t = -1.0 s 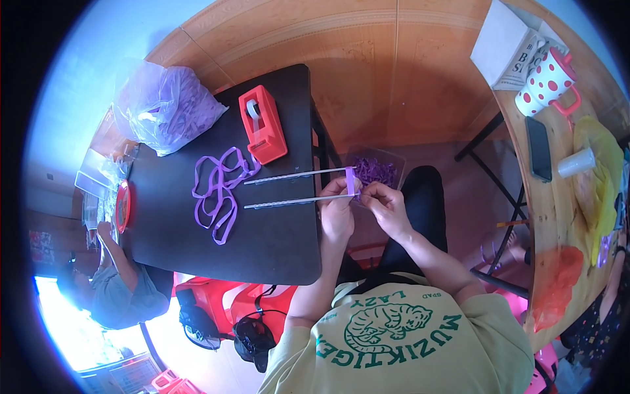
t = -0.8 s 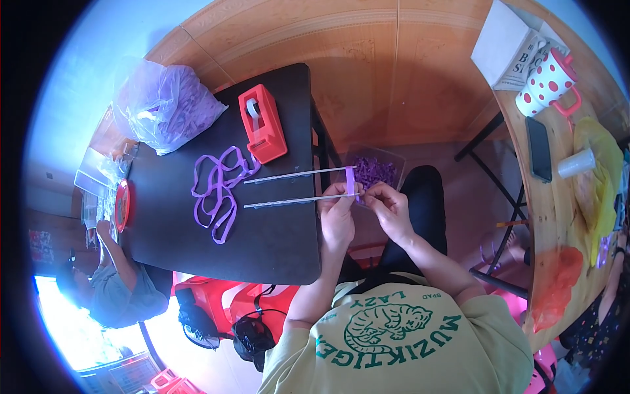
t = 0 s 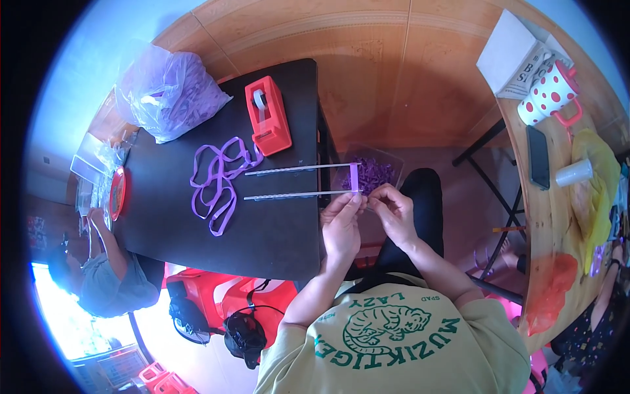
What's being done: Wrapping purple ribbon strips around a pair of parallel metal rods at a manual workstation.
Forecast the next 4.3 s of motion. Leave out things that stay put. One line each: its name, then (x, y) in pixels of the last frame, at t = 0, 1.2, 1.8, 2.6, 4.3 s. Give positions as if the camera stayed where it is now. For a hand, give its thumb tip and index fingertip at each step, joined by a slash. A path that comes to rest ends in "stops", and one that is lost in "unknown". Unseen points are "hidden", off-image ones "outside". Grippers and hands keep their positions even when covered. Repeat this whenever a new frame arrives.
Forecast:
piece of clear tape: hidden hidden (260, 120) (291, 147) hidden
left hand: (355, 200)/(355, 195) (340, 193)/(358, 197) (348, 198)/(363, 191) (341, 194)/(359, 191) (342, 175)/(355, 182)
right hand: (373, 201)/(373, 203) (283, 114)/(289, 111) (263, 123)/(261, 125) (295, 146)/(297, 148) (368, 177)/(376, 186)

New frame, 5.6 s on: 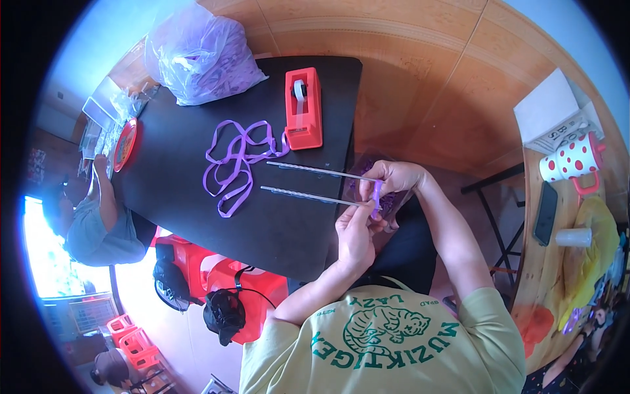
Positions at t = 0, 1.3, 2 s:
left hand: (369, 203)/(375, 208) (376, 201)/(380, 196) (379, 200)/(382, 197)
right hand: (372, 202)/(364, 199) (390, 179)/(375, 189) (372, 182)/(364, 183)

